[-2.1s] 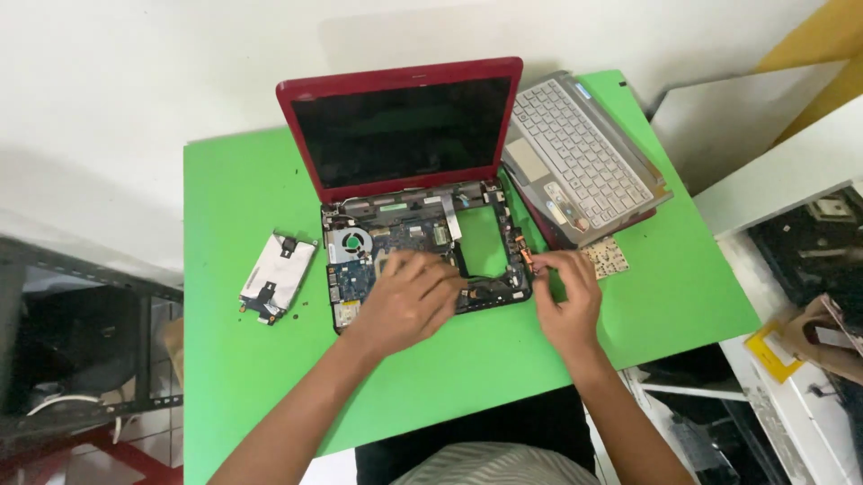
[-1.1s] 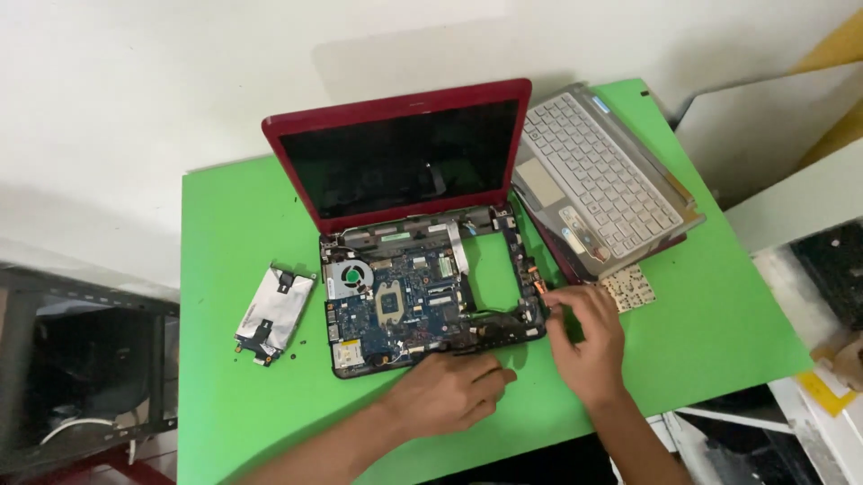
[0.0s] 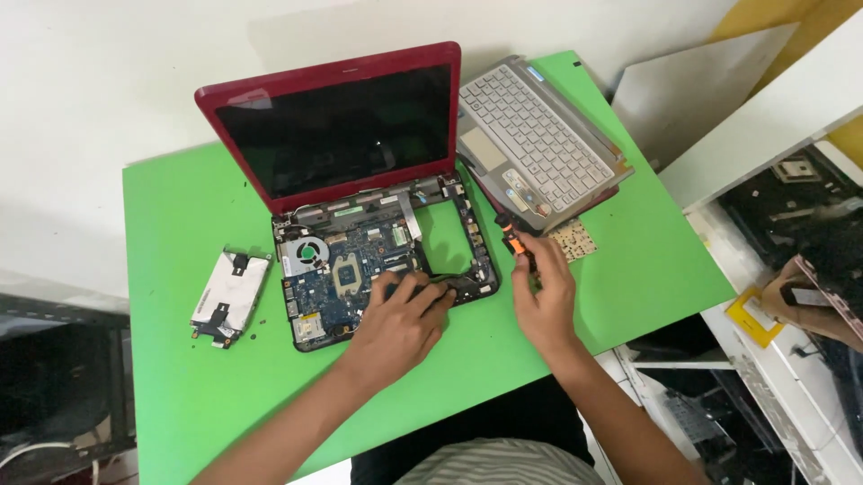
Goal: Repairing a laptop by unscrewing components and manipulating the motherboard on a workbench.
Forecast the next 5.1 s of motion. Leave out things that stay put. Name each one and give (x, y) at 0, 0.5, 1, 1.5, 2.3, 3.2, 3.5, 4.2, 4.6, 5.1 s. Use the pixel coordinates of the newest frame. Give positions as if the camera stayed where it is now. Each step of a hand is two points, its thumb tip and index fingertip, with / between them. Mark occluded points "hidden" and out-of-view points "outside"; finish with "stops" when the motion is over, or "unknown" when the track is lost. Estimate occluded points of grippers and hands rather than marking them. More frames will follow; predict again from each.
orange and black screwdriver: (518, 248) (521, 254) (532, 247) (522, 247) (502, 256) (526, 251) (562, 231) (556, 239) (534, 238) (534, 243)
left hand: (441, 316)/(451, 301) (440, 313)/(451, 298) (444, 302)/(453, 289) (442, 301)/(447, 297) (447, 293)/(447, 293) (448, 290)/(451, 285) (443, 287)/(447, 267) (388, 250)/(399, 242) (398, 258)/(408, 250) (393, 261)/(412, 241)
right hand: (520, 258)/(514, 239) (512, 261)/(506, 247) (514, 261)/(507, 248) (512, 263)/(504, 252) (487, 275)/(484, 261) (501, 261)/(498, 249) (542, 253)/(542, 238) (546, 252)/(547, 236) (526, 254)/(524, 238) (524, 255)/(523, 240)

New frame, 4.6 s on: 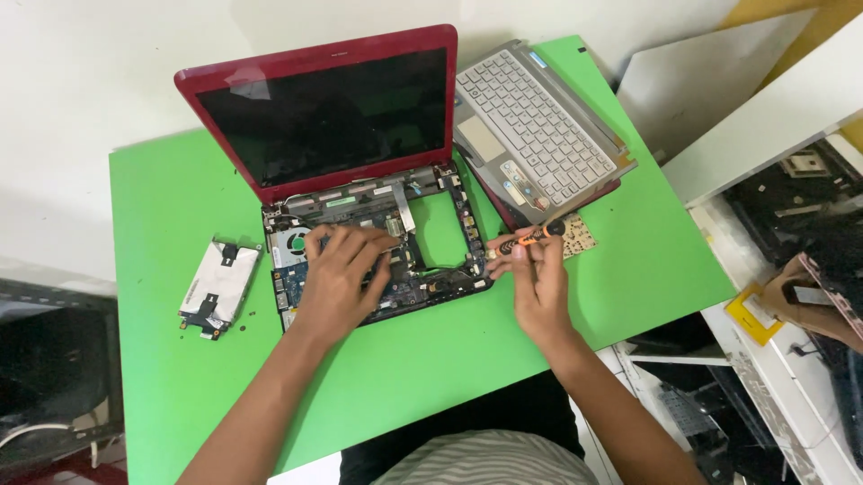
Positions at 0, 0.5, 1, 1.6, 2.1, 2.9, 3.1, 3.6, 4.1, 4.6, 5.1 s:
orange and black screwdriver: (526, 240) (527, 243) (525, 244) (528, 243) (529, 243) (458, 286) (450, 294) (450, 325) stops
left hand: (388, 254)/(398, 245) (384, 256)/(403, 236) (407, 263)/(418, 243) (399, 256)/(389, 251) (393, 261)/(395, 226) (399, 261)/(397, 233) (399, 262)/(397, 236) (435, 310)/(436, 273) (461, 337)/(470, 330) (397, 293)/(400, 294) (252, 300)/(193, 273)
right hand: (521, 251)/(520, 235) (519, 252)/(518, 236) (517, 252)/(517, 235) (519, 252)/(517, 235) (519, 254)/(518, 237) (455, 303)/(454, 274) (453, 307)/(452, 278) (490, 274)/(492, 269) (515, 264)/(519, 258) (514, 264)/(515, 252) (522, 260)/(520, 247)

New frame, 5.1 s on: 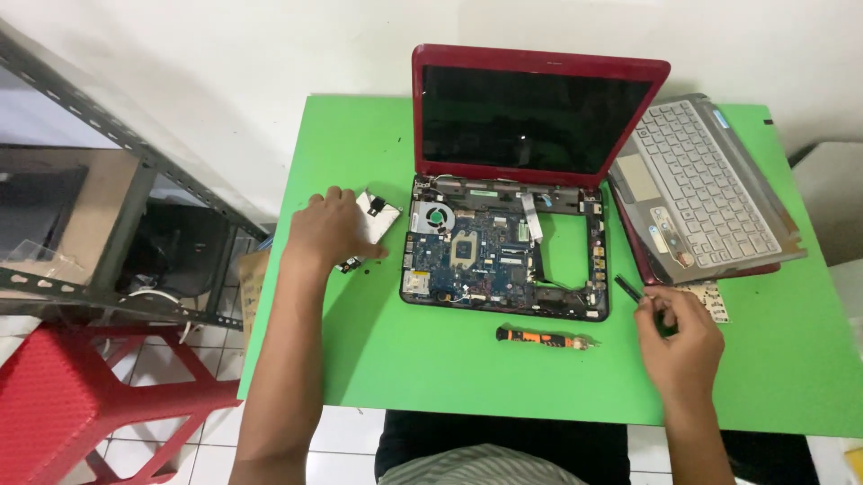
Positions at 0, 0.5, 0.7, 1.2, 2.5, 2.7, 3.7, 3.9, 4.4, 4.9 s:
orange and black screwdriver: (542, 338) (542, 338) (542, 338) (528, 343) (410, 217) (403, 227) (515, 189) (524, 188) (524, 259) (515, 264)
hard drive in silver caddy: (361, 229) (354, 178) (366, 180) (375, 184) (377, 199) stops
left hand: (387, 251)/(348, 212) (364, 210)/(351, 172) (374, 214)/(355, 158) (383, 213)/(367, 173) (389, 196)/(367, 173) (389, 191)/(369, 171) (467, 214)/(471, 203) (467, 209)/(473, 201) (481, 224)/(493, 208) (488, 233)/(503, 214)
right hand: (646, 307)/(648, 294) (623, 321)/(623, 308) (597, 335)/(599, 321) (520, 346)/(520, 334) (411, 220)/(410, 195) (407, 227)/(407, 203) (539, 185)/(548, 169) (554, 184)/(564, 170) (497, 216)/(484, 219) (489, 238)/(478, 234)

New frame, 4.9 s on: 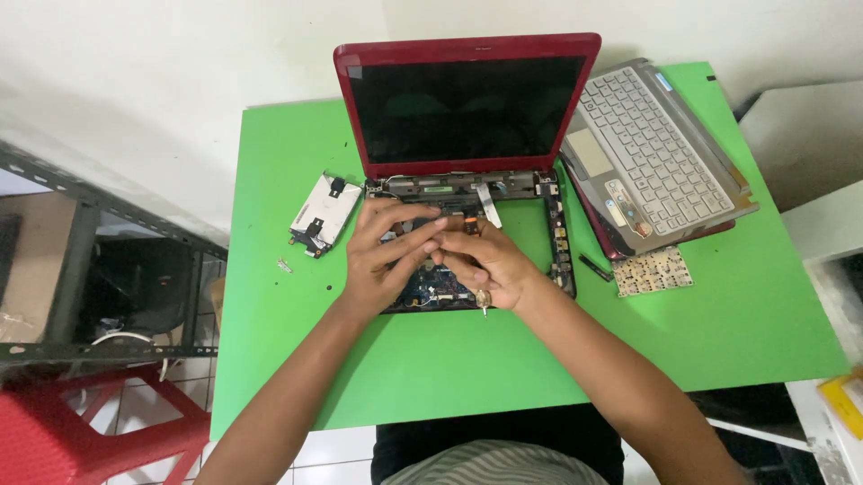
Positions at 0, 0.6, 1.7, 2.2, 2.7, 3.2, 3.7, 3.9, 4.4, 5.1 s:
orange and black screwdriver: (479, 259) (477, 257) (479, 256) (474, 258) (503, 230) (496, 215) stops
left hand: (434, 241)/(445, 220) (434, 234)/(444, 214) (425, 228)/(428, 218) (421, 226)/(424, 218) stops
right hand: (445, 239)/(433, 237) (442, 232)/(434, 232) (440, 224)/(433, 218) (439, 224)/(430, 218) (551, 179)/(493, 197) (552, 201)/(504, 211) stops

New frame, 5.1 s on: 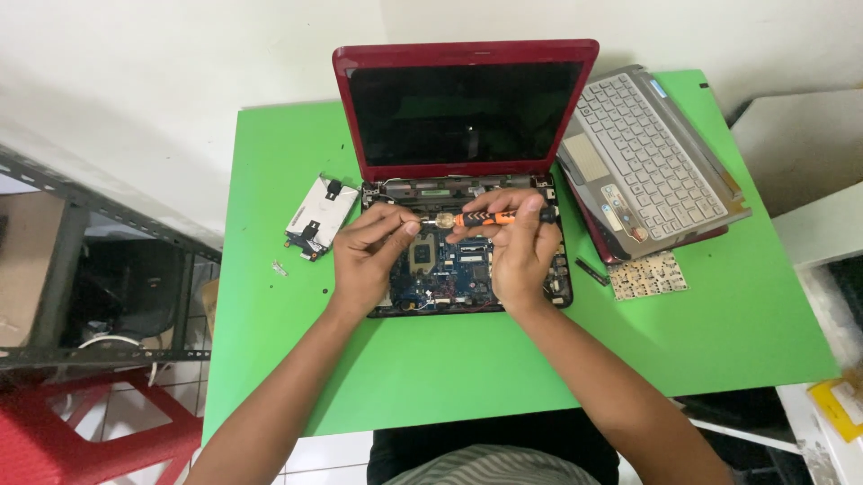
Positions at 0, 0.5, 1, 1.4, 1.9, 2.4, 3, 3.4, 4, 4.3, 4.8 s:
orange and black screwdriver: (488, 218) (486, 221) (478, 211) (469, 164) (441, 161) (438, 166) (437, 169) (437, 169) (442, 160) (446, 151) (440, 157)
left hand: (417, 225)/(422, 219) (416, 224)/(421, 218) (412, 218)/(413, 206) (402, 212)/(406, 202) (413, 230)/(419, 224) (412, 230)/(419, 225) (410, 230)/(417, 225) (410, 230)/(418, 225) (411, 224)/(417, 216) (400, 208)/(403, 197) (401, 211)/(401, 200)
right hand: (545, 204)/(497, 212) (540, 208)/(494, 216) (524, 189)/(485, 204) (469, 158)/(466, 156) (438, 167)/(439, 147) (435, 174)/(436, 160) (438, 175)/(436, 161) (435, 177)/(432, 163) (438, 165)/(439, 149) (448, 148)/(451, 132) (442, 155)/(445, 137)

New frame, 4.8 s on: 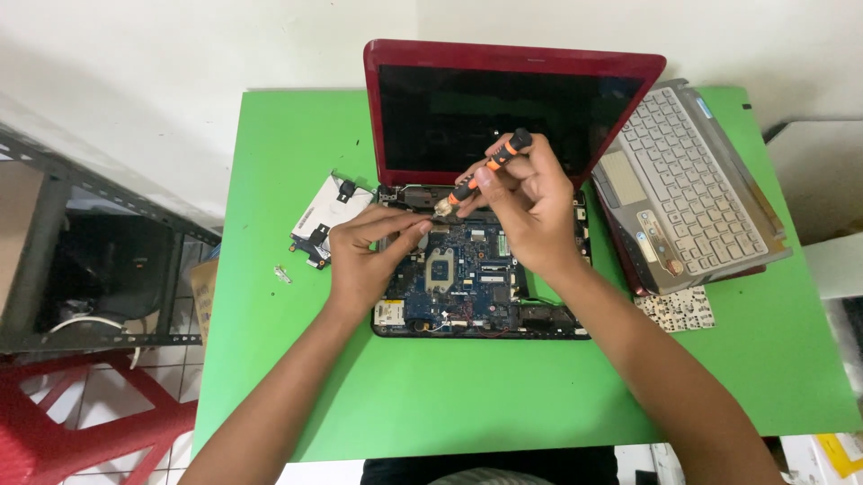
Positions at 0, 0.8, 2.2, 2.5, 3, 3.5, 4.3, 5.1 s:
orange and black screwdriver: (480, 175) (483, 182) (466, 187) (466, 185) (464, 188) stops
right hand: (483, 173)/(488, 153) (486, 183)/(496, 163) (461, 192)/(461, 178) (462, 192)/(462, 179) (461, 195)/(462, 180) (459, 190)/(461, 141) (452, 182)/(439, 152) (462, 180)/(447, 150)

